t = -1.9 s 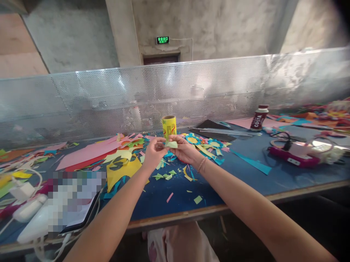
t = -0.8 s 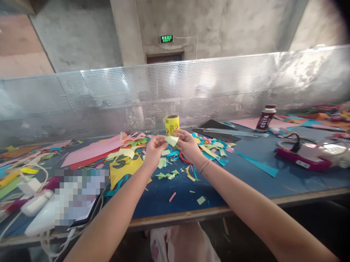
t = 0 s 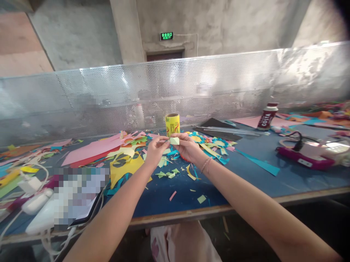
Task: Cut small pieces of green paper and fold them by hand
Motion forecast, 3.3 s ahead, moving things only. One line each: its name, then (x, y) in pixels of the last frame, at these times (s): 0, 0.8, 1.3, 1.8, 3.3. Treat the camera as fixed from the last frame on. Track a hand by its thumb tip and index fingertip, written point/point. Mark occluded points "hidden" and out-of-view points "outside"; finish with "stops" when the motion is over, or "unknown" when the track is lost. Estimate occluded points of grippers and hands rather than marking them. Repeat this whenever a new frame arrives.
left hand: (170, 141)/(169, 140) (167, 139)/(164, 138) stops

